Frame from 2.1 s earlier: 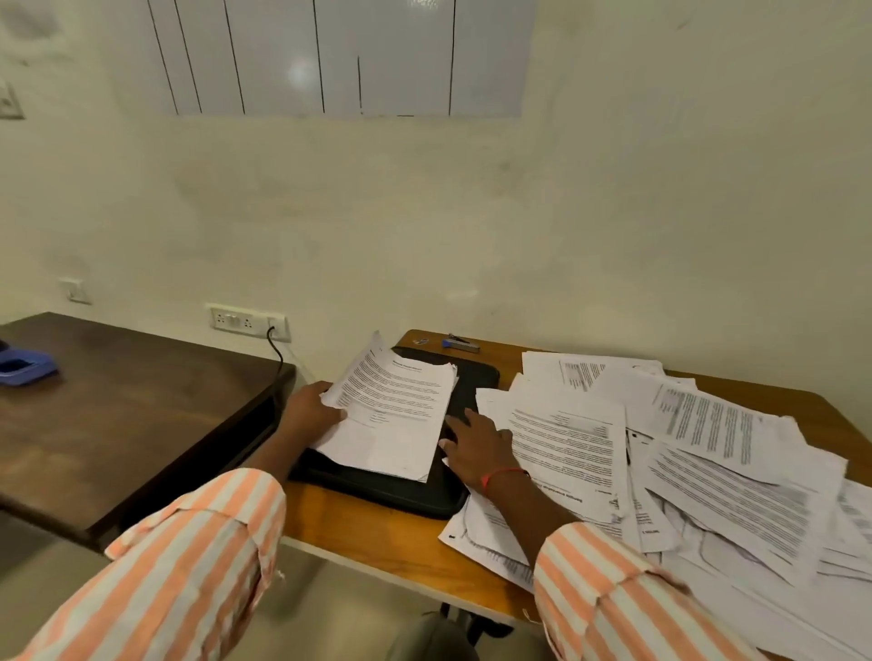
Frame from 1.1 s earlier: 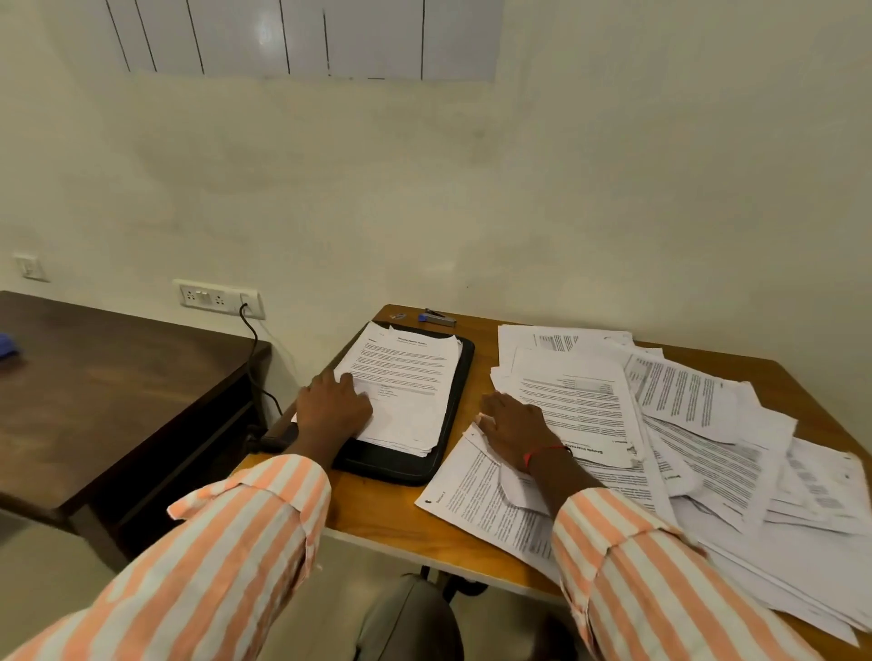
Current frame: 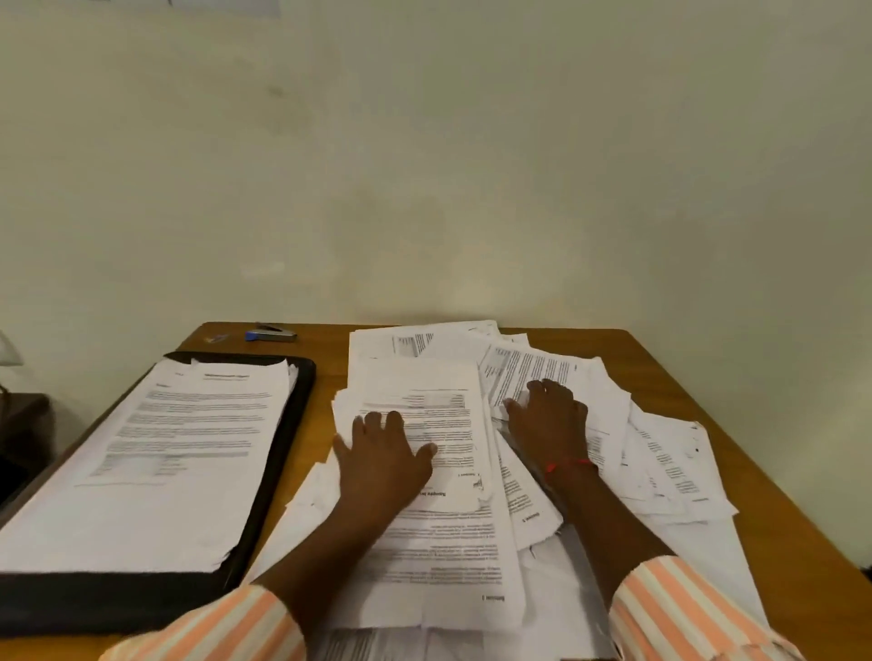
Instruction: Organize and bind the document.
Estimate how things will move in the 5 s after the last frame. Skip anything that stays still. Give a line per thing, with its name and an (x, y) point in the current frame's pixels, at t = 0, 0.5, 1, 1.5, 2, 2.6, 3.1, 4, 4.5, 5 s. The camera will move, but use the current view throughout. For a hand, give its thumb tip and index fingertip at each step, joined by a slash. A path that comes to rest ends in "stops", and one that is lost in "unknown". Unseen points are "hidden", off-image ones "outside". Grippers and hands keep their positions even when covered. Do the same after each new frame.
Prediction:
Sample Internship Documentation pages: (422, 342) (422, 342) (422, 342) (422, 342) (422, 347) (424, 290) (448, 508) (408, 445) (400, 429) (321, 355)
printed sheet with title: (420, 429) (420, 429) (420, 429) (420, 429) (420, 429) (420, 429) hidden hidden (470, 382) (475, 391)
left hand: (434, 440)/(399, 416) (459, 448)/(436, 427) (455, 446)/(433, 423) (454, 446)/(434, 426) (452, 443)/(433, 422) (347, 373)/(349, 368) (392, 399)/(413, 420) (355, 406)/(351, 385) (343, 401)/(341, 384) (301, 389)/(289, 381)
right hand: (511, 399)/(527, 402) (497, 404)/(527, 409) (499, 411)/(529, 420) (489, 345)/(493, 347) (489, 337)/(498, 331) (509, 236)/(510, 253) (450, 378)/(459, 384) (490, 412)/(505, 436) (478, 420)/(504, 430) (531, 399)/(516, 391)

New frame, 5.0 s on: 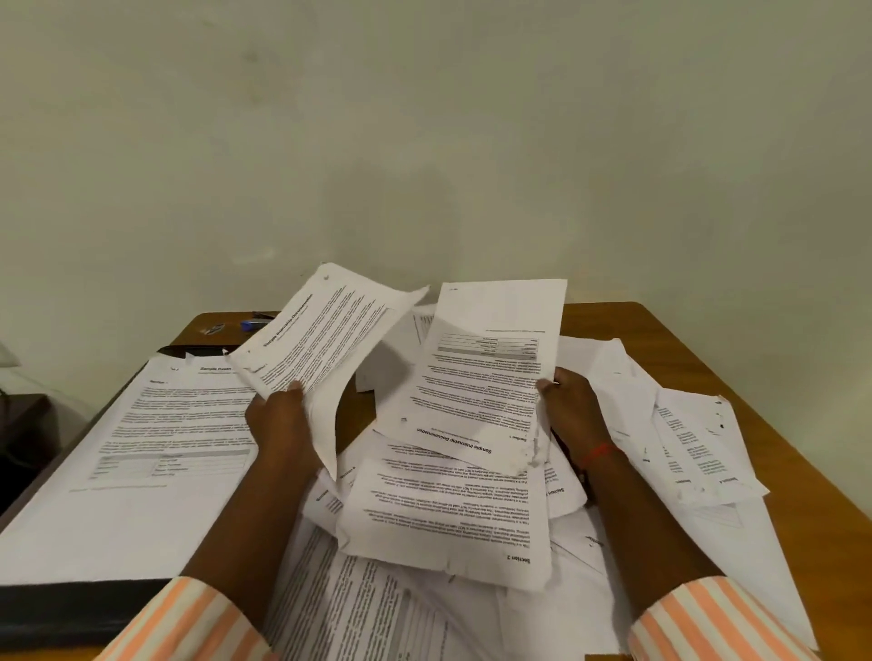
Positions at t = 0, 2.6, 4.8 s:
Sample Internship Documentation pages: (320, 343) (402, 381) (343, 329)
printed sheet with table: hidden (456, 297) (531, 402)
left hand: (299, 381)/(287, 372) (348, 390)/(348, 371) (318, 355)/(315, 362)
right hand: (542, 380)/(526, 372) (493, 300)/(505, 281) (596, 358)/(592, 355)

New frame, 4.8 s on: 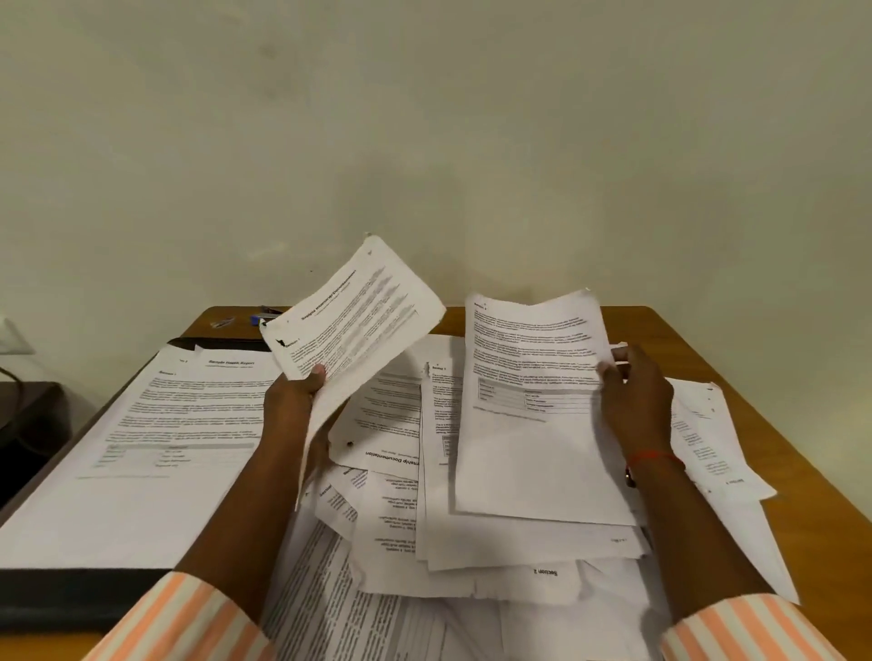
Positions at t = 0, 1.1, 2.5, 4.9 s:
Sample Internship Documentation pages: (352, 327) (432, 434) (445, 343) (324, 312)
left hand: (326, 353)/(322, 359) (362, 355)/(343, 347) (381, 364)/(363, 339) (333, 376)/(340, 383)
right hand: (605, 363)/(601, 360) (489, 395)/(485, 377) (494, 376)/(499, 351) (595, 360)/(587, 360)

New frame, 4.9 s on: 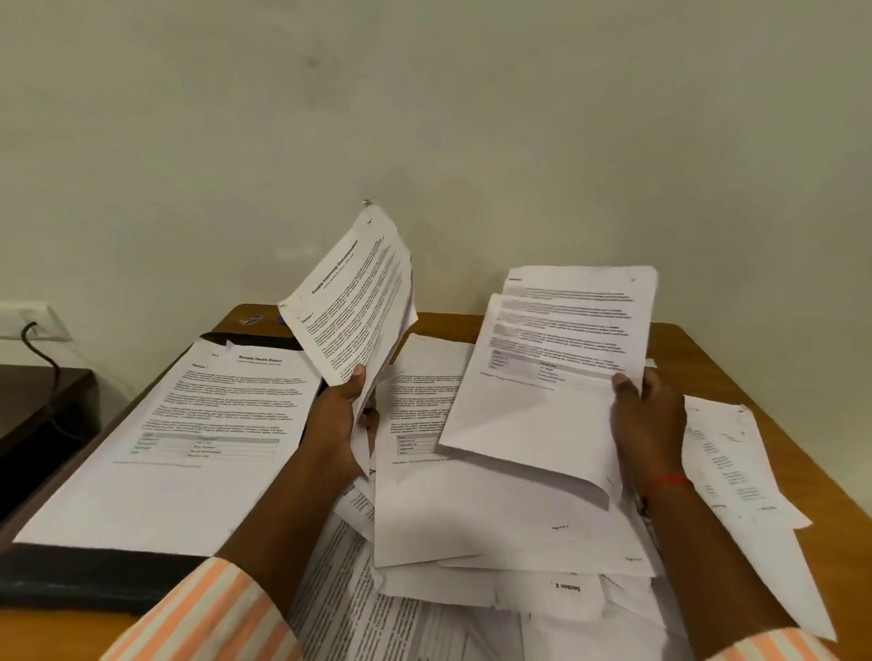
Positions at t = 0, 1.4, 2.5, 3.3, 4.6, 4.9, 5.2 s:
Sample Internship Documentation pages: (354, 313) (484, 391) (486, 353) (459, 364) (323, 328) (347, 317) (435, 367)
printed sheet with table: (559, 375) (411, 286) hidden hidden hidden hidden hidden
printed sheet with table: hidden hidden hidden hidden (580, 343) (485, 378) (530, 344)
left hand: (361, 376)/(365, 384) (416, 383)/(363, 316) (403, 368)/(393, 335) (405, 361)/(396, 341) (349, 369)/(381, 358) (353, 363)/(363, 365) (377, 360)/(381, 345)
right hand: (623, 374)/(615, 373) (542, 387)/(542, 366) (556, 372)/(562, 354) (582, 359)/(555, 371) (645, 373)/(642, 368) (561, 386)/(554, 382) (537, 384)/(532, 390)

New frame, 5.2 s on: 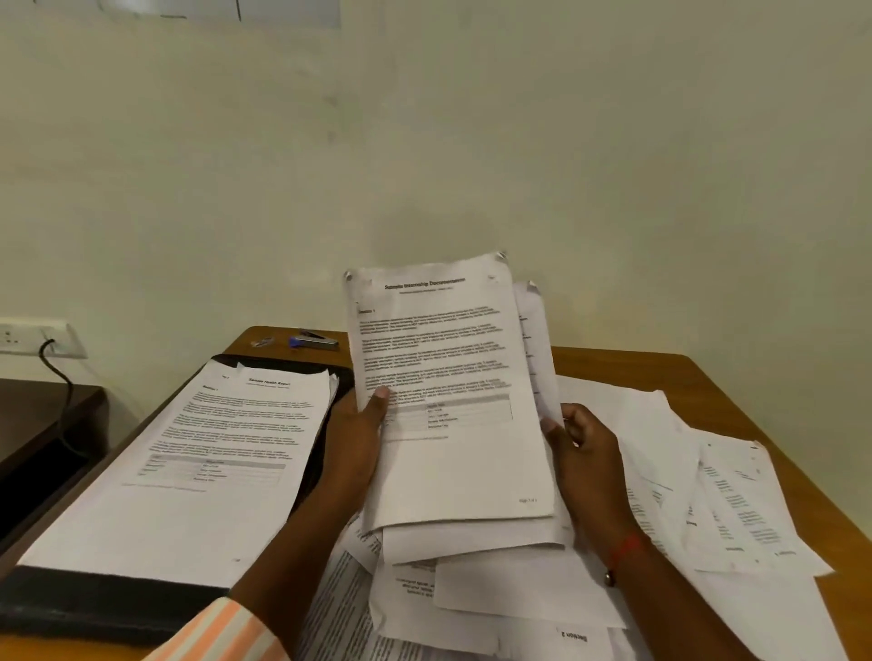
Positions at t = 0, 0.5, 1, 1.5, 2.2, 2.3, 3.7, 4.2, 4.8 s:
Sample Internship Documentation pages: (443, 395) (470, 414) (480, 374) (455, 390) (432, 377) (433, 379) (331, 342) (381, 353) (409, 376)
printed sheet with table: hidden hidden hidden hidden (569, 456) (570, 437) (613, 382) (539, 442) (536, 444)
left hand: (385, 387)/(389, 372) (400, 389)/(385, 359) (394, 384)/(391, 357) (396, 388)/(391, 368) (383, 389)/(368, 366) (384, 391)/(369, 367) (352, 396)/(353, 400) (359, 395)/(355, 381) (385, 396)/(383, 377)
right hand: (545, 416)/(540, 422) (566, 408)/(539, 420) (543, 412)/(551, 394) (564, 399)/(541, 424) (599, 422)/(597, 432) (596, 409)/(595, 432) (665, 409)/(666, 401) (603, 428)/(588, 419) (589, 426)/(573, 416)

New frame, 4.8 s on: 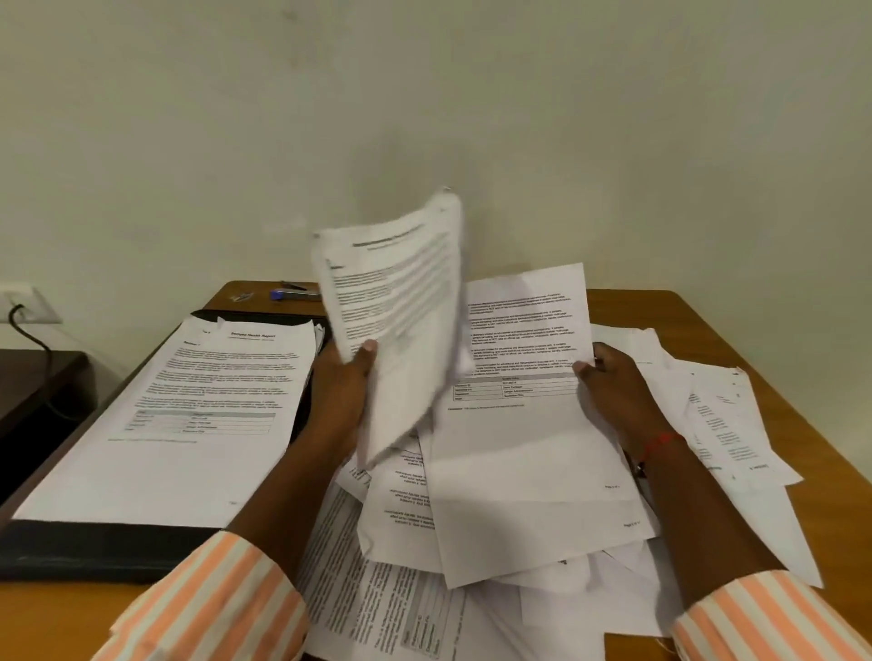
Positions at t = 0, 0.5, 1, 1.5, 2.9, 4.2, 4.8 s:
Sample Internship Documentation pages: (395, 320) (469, 356) (489, 300) (480, 317) (483, 305) (479, 293) (480, 311)
left hand: (371, 340)/(368, 322) (408, 343)/(394, 316) (398, 329)/(373, 297) (409, 343)/(395, 319) (444, 349)/(423, 329) (388, 131)/(406, 150) (380, 165)/(400, 193)
right hand: (577, 361)/(561, 353) (562, 330)/(533, 324) (552, 334)/(575, 306) (518, 365)/(520, 340) (505, 387)/(510, 357) (591, 164)/(581, 160) (596, 175)/(580, 175)

